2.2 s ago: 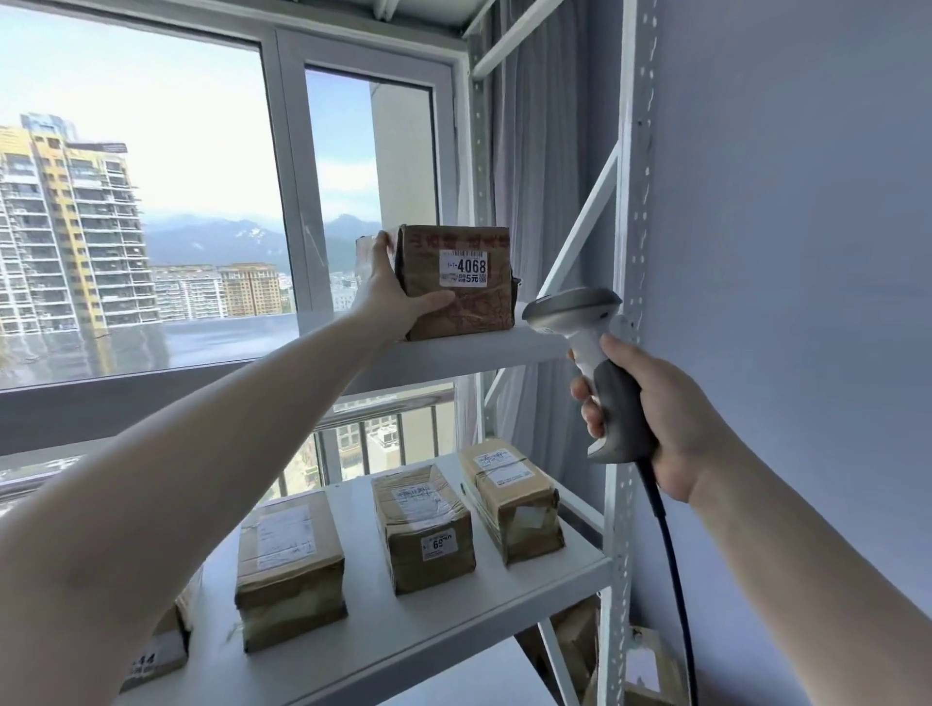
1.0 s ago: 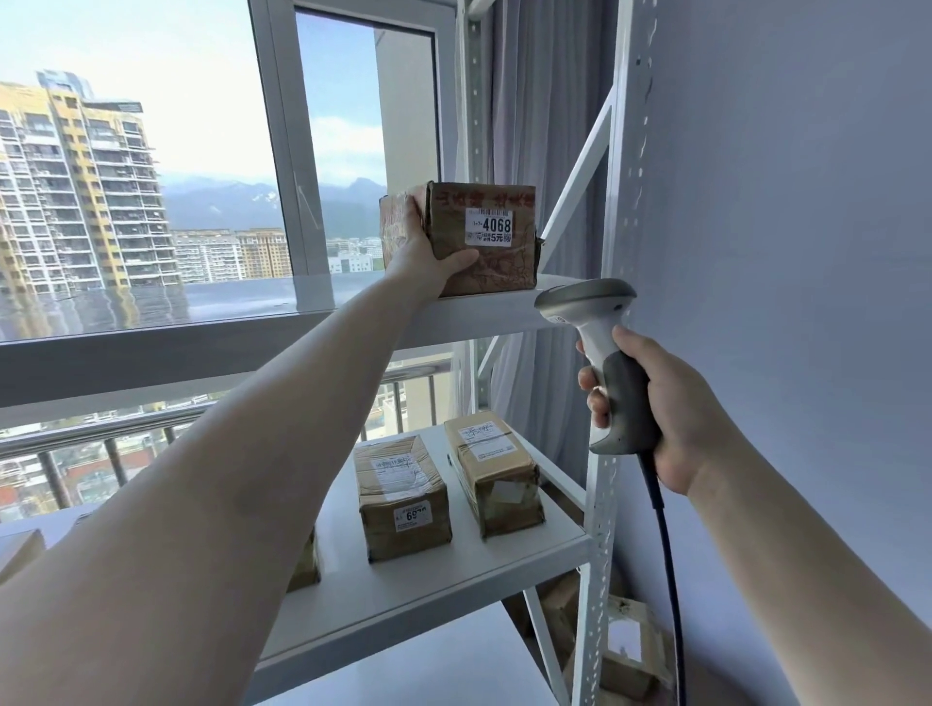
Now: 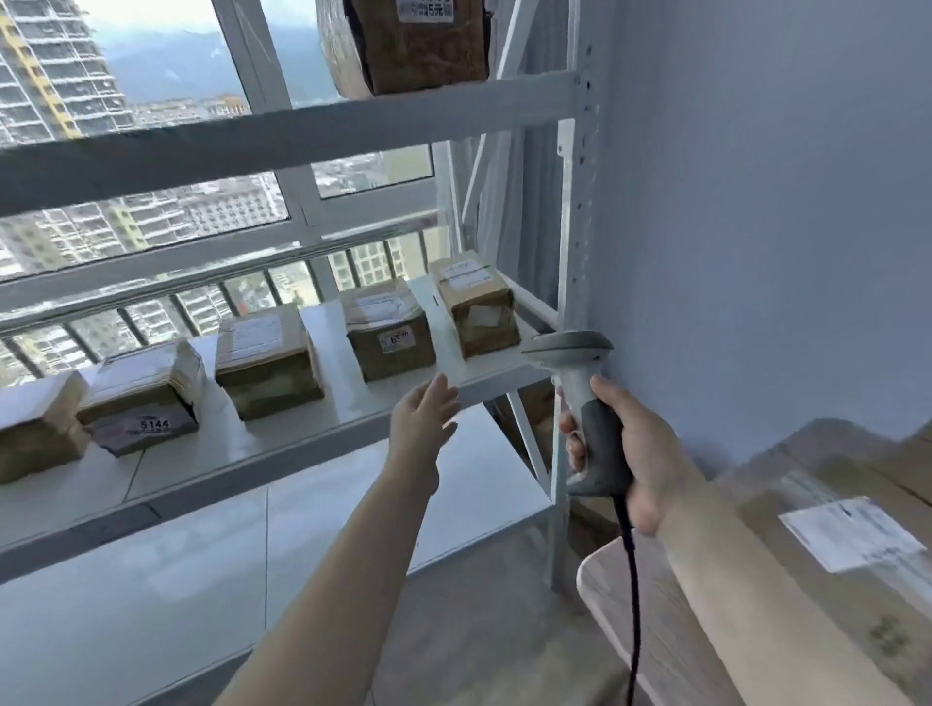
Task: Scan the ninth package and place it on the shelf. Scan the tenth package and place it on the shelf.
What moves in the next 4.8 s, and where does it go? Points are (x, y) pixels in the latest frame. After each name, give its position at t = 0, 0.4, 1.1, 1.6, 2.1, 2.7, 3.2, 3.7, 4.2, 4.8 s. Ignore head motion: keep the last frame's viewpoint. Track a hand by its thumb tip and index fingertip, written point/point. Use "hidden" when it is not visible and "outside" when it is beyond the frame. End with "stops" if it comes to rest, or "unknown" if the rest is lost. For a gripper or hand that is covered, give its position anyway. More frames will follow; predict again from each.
gray corded barcode scanner: (587, 409) outside hidden hidden hidden hidden hidden hidden hidden hidden
left hand: (442, 378)/(452, 384) (525, 544)/(539, 558) outside unknown
right hand: (582, 375)/(557, 406) (735, 663)/(694, 674) unknown

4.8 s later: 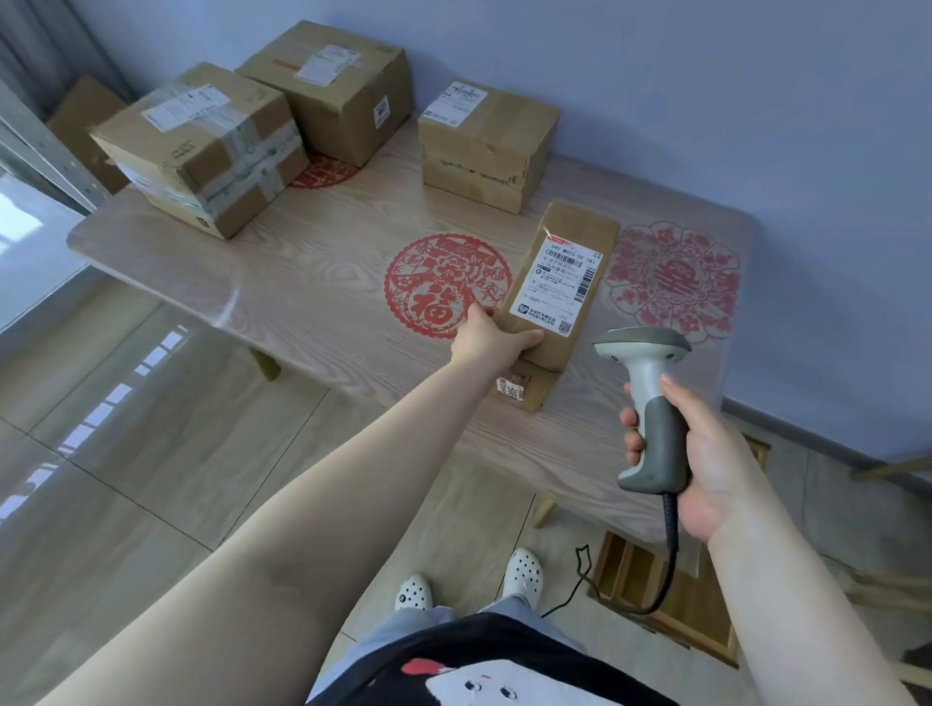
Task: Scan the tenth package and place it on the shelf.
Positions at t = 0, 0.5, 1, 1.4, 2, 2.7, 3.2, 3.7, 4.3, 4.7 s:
gray corded barcode scanner: (651, 406) (691, 424) (677, 343) (583, 305) (555, 321) (332, 386) (108, 415) outside outside outside
tall narrow cardboard box labeled 6085: (553, 301) (565, 297) (541, 257) (508, 260) (473, 254) (132, 364) outside outside outside outside
left hand: (543, 328)/(493, 313) (562, 324)/(552, 327) (545, 328)/(512, 307) (519, 335)/(487, 312) (485, 335)/(447, 309) (195, 442)/(149, 442) outside outside outside outside
right hand: (657, 372)/(618, 384) (698, 390)/(655, 399) (688, 315)/(652, 323) (589, 272)/(567, 307) (556, 283)/(538, 312) (319, 355)/(318, 393) (73, 397)/(103, 423) outside outside outside

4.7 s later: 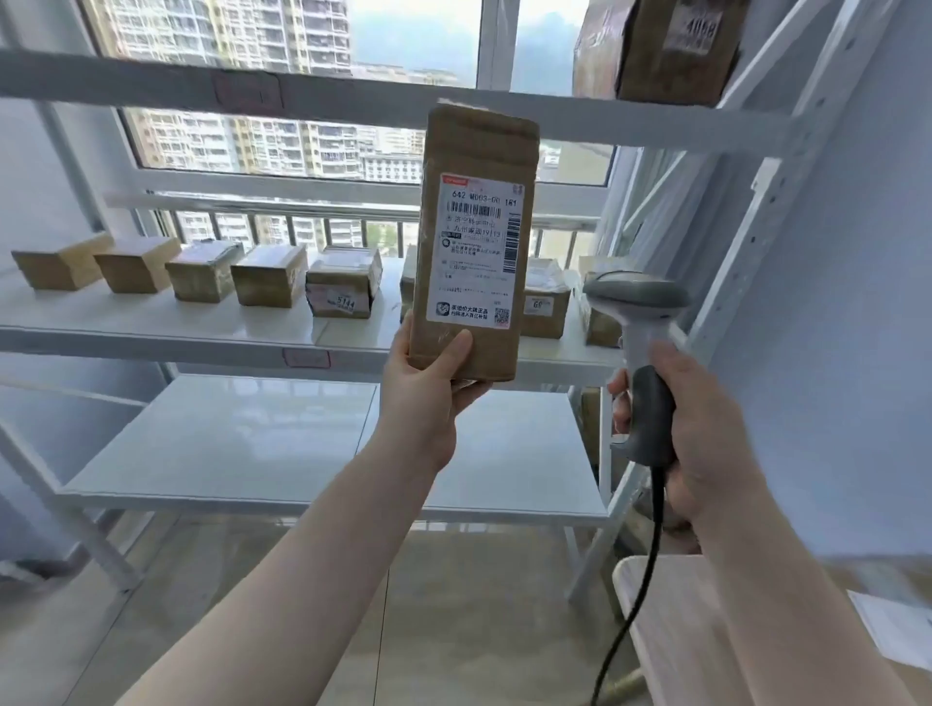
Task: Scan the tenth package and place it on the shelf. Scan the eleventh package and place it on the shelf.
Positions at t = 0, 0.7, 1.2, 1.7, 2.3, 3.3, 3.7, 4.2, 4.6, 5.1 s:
gray corded barcode scanner: (644, 365) (725, 170) (640, 73) (589, 65) (602, 97) (583, 110) (596, 161) (719, 488) outside hidden
tall narrow cardboard box labeled 6085: (475, 243) outside outside outside outside outside outside hidden hidden hidden
left hand: (470, 340)/(443, 312) (487, 75)/(460, 77) outside outside (517, 40)/outside (537, 34)/(482, 14) (523, 65)/(478, 35) (620, 374)/(614, 385) (876, 608)/(853, 619) outside
right hand: (651, 334)/(624, 365) (743, 125)/(692, 170) (656, 19)/(621, 66) (604, 20)/(578, 53) (613, 58)/(588, 91) (592, 77)/(575, 104) (604, 130)/(585, 154) (737, 457)/(705, 468) outside unknown

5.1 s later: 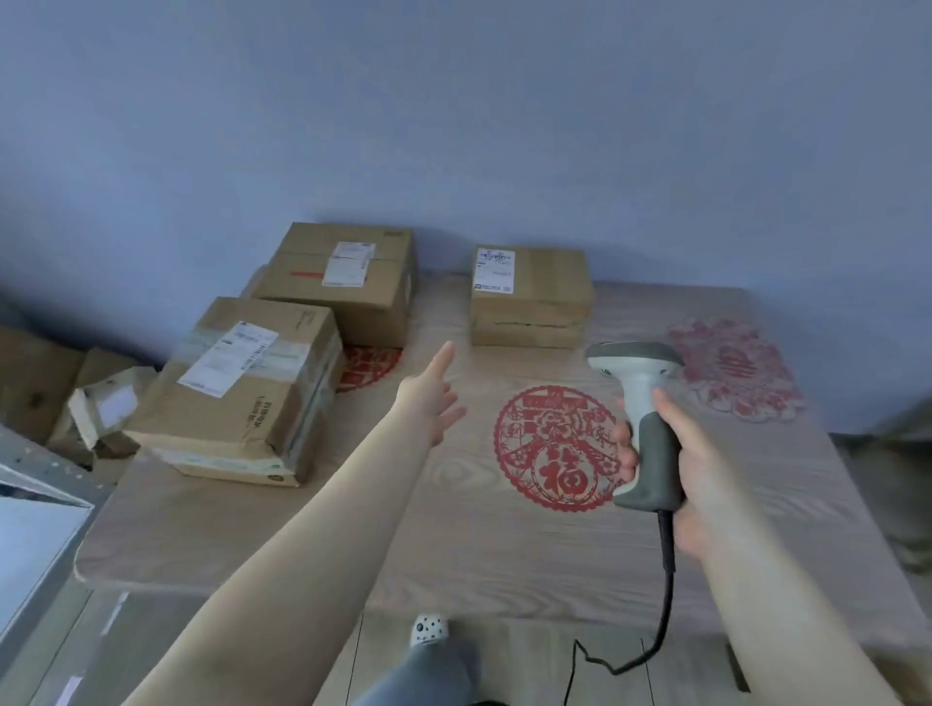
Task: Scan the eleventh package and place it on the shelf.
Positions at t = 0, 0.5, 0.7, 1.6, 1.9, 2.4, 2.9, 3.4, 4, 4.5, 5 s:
gray corded barcode scanner: (645, 422) (687, 369) (701, 374) outside outside outside outside outside outside outside outside
cardboard box with handwriting on its label: (530, 296) (530, 296) (524, 301) (649, 459) (667, 508) (678, 520) (687, 517) (713, 491) (704, 488) (577, 522) outside
left hand: (458, 342)/(453, 369) (502, 266)/(462, 296) (511, 290)/(486, 298) (680, 511)/(651, 500) (700, 576)/(650, 570) (747, 575)/(641, 584) (775, 618)/(724, 592) (821, 591)/(749, 559) (819, 594)/(738, 564) (700, 658)/(630, 641) outside
right hand: (646, 385)/(612, 412) (686, 339)/(659, 361) (703, 345)/(673, 368) outside/(922, 482) outside outside outside outside outside outside outside

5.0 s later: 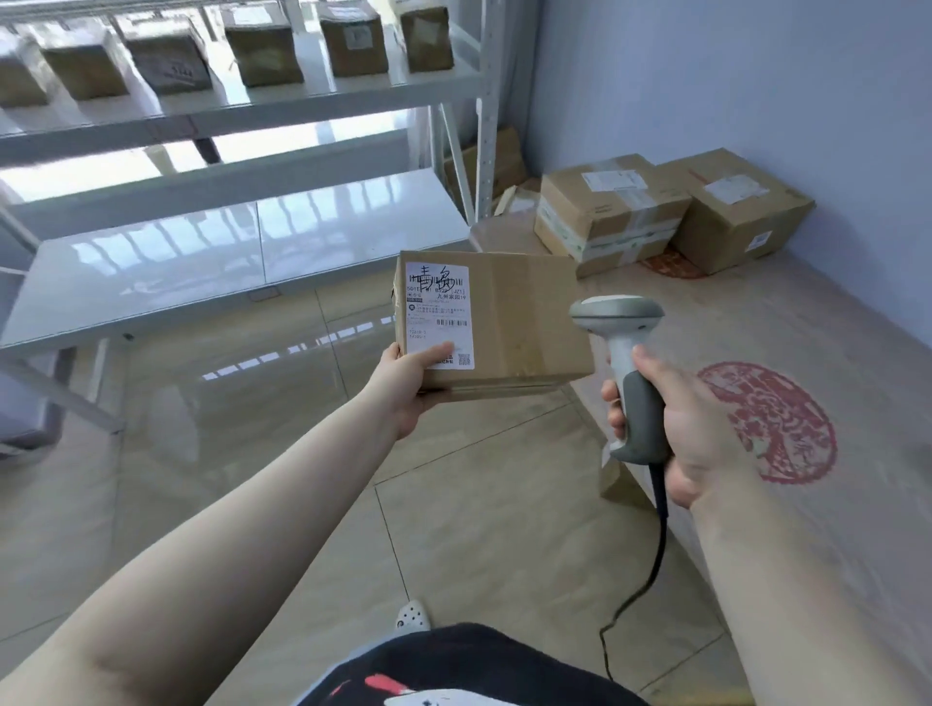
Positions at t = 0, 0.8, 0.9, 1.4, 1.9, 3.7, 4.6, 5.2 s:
gray corded barcode scanner: (632, 377) (337, 221) (319, 198) (223, 132) outside outside outside outside
cardboard box with handwriting on its label: (492, 323) (244, 253) (220, 234) (127, 172) (0, 25) outside outside outside
left hand: (452, 350)/(434, 342) (210, 274)/(192, 296) (191, 259)/(180, 273) (103, 205)/(92, 205) outside outside outside outside
right hand: (631, 347)/(612, 376) (326, 201)/(329, 226) (307, 180)/(310, 204) (209, 115)/(212, 138) outside outside outside outside

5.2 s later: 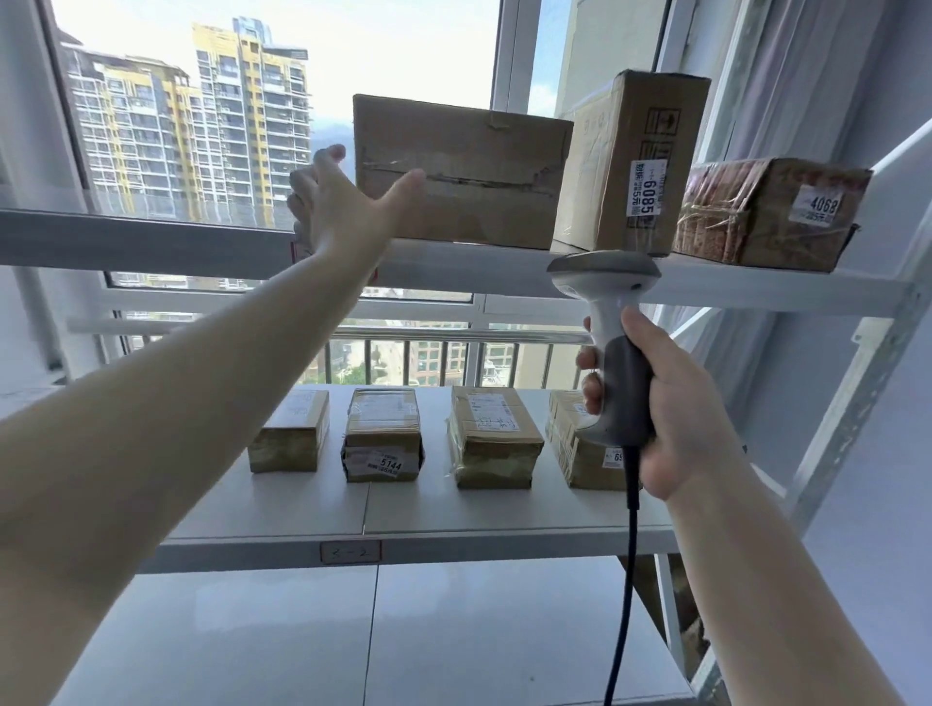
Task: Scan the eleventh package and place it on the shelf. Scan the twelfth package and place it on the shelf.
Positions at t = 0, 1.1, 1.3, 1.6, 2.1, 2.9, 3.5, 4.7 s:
left hand: (419, 167)/(346, 152) outside outside unknown

